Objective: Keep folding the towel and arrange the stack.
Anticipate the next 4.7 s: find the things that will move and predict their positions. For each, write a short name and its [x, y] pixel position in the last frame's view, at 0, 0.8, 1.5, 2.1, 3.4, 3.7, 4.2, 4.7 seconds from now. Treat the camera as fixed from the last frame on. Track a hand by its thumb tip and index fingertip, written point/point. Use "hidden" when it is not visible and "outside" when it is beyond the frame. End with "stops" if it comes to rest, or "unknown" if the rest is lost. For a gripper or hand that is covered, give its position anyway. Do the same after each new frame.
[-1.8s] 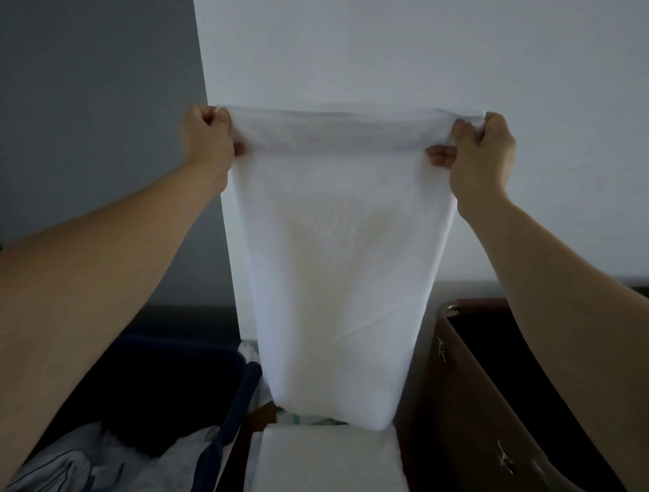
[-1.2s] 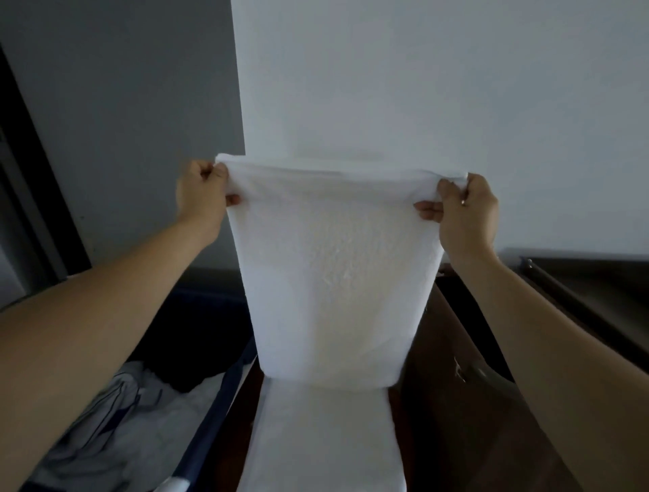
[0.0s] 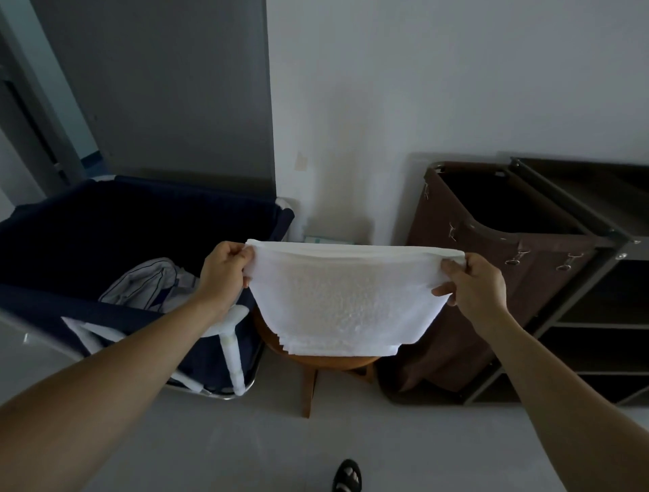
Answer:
white towel: [347, 299] [341, 337] [342, 331] [343, 342] [340, 317] [340, 314] [340, 318] [344, 321]
left hand: [246, 245]/[249, 250] [297, 260]/[297, 265] [298, 250]/[298, 255] [325, 276]/[321, 263] [300, 311]/[291, 316] [300, 309]/[279, 320] [299, 300]/[294, 308] [306, 274]/[302, 270]
right hand: [448, 260]/[446, 265] [392, 265]/[396, 272] [387, 260]/[390, 265] [365, 274]/[375, 263] [383, 314]/[401, 318] [385, 314]/[409, 324] [382, 299]/[385, 311] [380, 281]/[384, 272]

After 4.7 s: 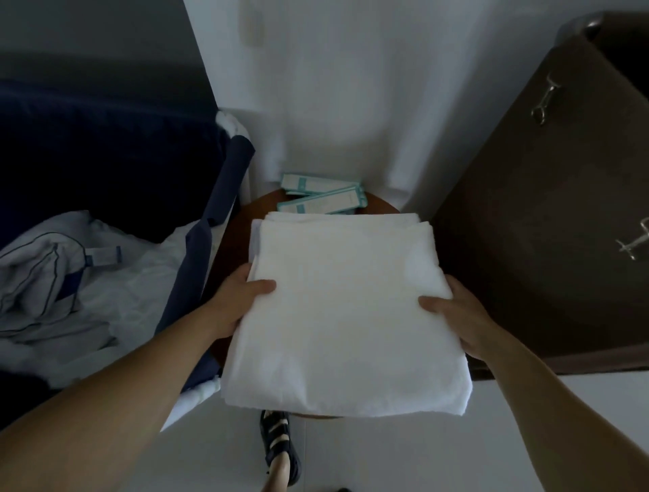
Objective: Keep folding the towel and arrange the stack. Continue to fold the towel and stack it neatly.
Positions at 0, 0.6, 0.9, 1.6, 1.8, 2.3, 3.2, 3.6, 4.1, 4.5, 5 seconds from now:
white towel: [347, 314] [346, 292] [344, 289] [344, 292] [343, 295] [345, 297] [349, 271] stops
white towel: [127, 299] [127, 299] [127, 299] [127, 299] [127, 299] [127, 299] [127, 299] [127, 299] [127, 299] [116, 280] outside
left hand: [278, 284]/[272, 271] [271, 276]/[258, 281] [273, 323]/[255, 316] [254, 338]/[242, 326] [264, 342]/[247, 319] [316, 366]/[297, 319] [67, 275]/[32, 230] [1, 240]/outside [97, 265]/[96, 258] [107, 277]/[100, 262] [4, 269]/[34, 219]
right hand: [417, 298]/[423, 274] [422, 286]/[418, 291] [411, 325]/[417, 314] [432, 326]/[450, 332] [432, 333]/[452, 323] [378, 361]/[389, 324] [158, 267]/[186, 207] [90, 268]/[115, 226] [173, 291]/[198, 264] [159, 289]/[169, 290] [56, 223]/[72, 222]

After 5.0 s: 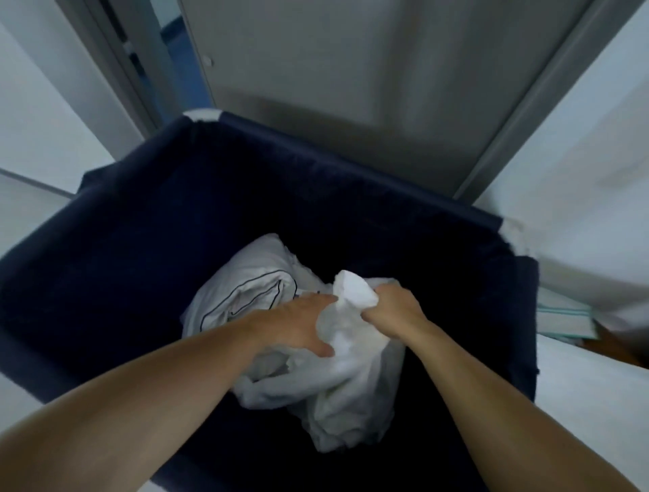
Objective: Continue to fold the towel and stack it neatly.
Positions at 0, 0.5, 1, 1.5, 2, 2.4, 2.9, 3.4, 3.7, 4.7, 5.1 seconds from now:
white towel: [345, 360] [430, 365] outside hidden hidden hidden hidden hidden hidden hidden hidden
left hand: [336, 356]/[339, 296] [384, 193]/[392, 197] outside unknown
right hand: [364, 310]/[368, 308] [466, 159]/[467, 162] outside [591, 427]/[550, 271] outside unknown

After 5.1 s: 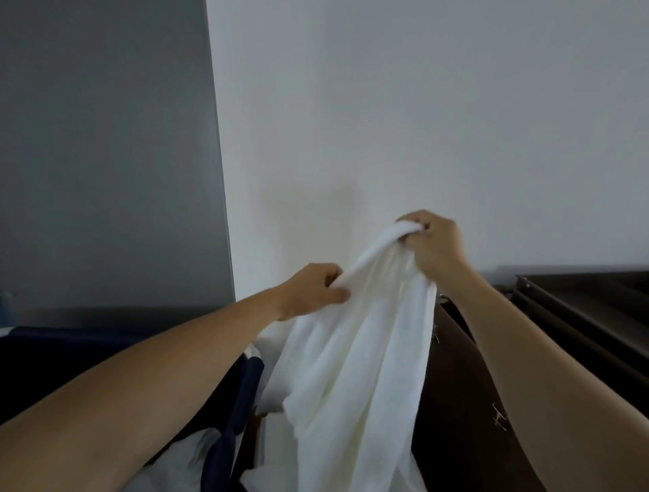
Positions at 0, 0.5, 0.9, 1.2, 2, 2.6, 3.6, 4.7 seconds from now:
white towel: [360, 370] [366, 376] [364, 345] [352, 375] [356, 380] [358, 389] [352, 391] [350, 400]
left hand: [349, 293]/[341, 294] [376, 263]/[364, 274] [337, 293]/[335, 306] [353, 255]/[346, 275] [308, 275]/[304, 288] [372, 284]/[357, 295] [364, 284]/[355, 290] [367, 291]/[375, 283]
right hand: [400, 236]/[394, 228] [352, 297]/[349, 259] [388, 204]/[398, 219] [343, 297]/[344, 250] [381, 256]/[395, 255] [353, 285]/[364, 267] [370, 303]/[376, 293] [390, 291]/[390, 284]

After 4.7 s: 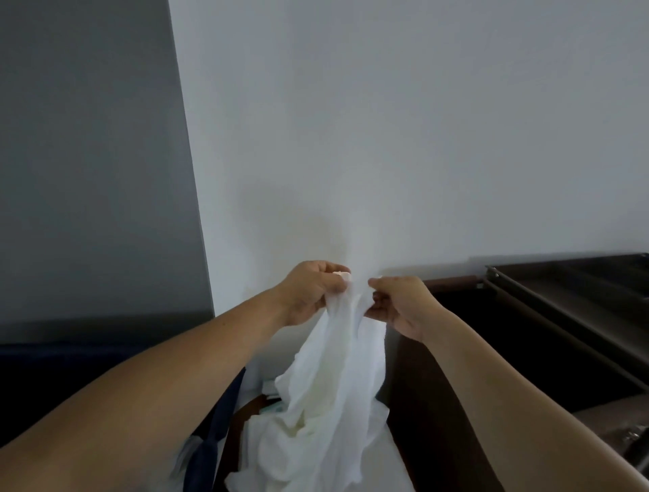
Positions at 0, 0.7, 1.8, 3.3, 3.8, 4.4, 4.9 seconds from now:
white towel: [330, 396] [326, 400] [330, 370] [315, 345] [316, 351] [322, 351] [332, 375]
left hand: [343, 288]/[350, 279] [323, 279]/[329, 277] [332, 229]/[343, 231] [280, 144]/[286, 144] [273, 150]/[280, 149] [259, 157]/[264, 156] [349, 261]/[347, 269]
right hand: [366, 286]/[366, 280] [331, 295]/[345, 298] [340, 261]/[343, 263] [352, 307]/[365, 314] [359, 324]/[361, 329] [393, 307]/[396, 286] [350, 255]/[343, 252]

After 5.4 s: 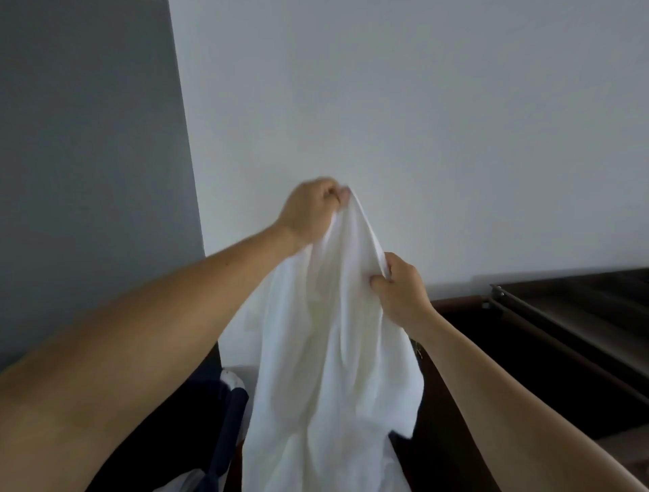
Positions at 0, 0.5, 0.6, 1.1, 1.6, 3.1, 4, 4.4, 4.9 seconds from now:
white towel: [330, 355] [343, 338] [344, 348] [323, 378] [310, 385] [307, 388] [316, 382] [336, 411] [346, 427]
left hand: [341, 191]/[336, 211] [312, 162]/[314, 184] [305, 175]/[309, 193] [256, 225]/[254, 240] [242, 241]/[242, 256] [236, 246]/[232, 264] [250, 253]/[248, 270] [319, 279]/[322, 296] [366, 308]/[363, 311]
right hand: [377, 279]/[371, 278] [401, 283]/[407, 288] [403, 295]/[407, 302] [402, 333]/[424, 341] [416, 341]/[416, 337] [412, 357]/[395, 339] [446, 336]/[450, 310] [398, 316]/[404, 309] [371, 308]/[377, 301]

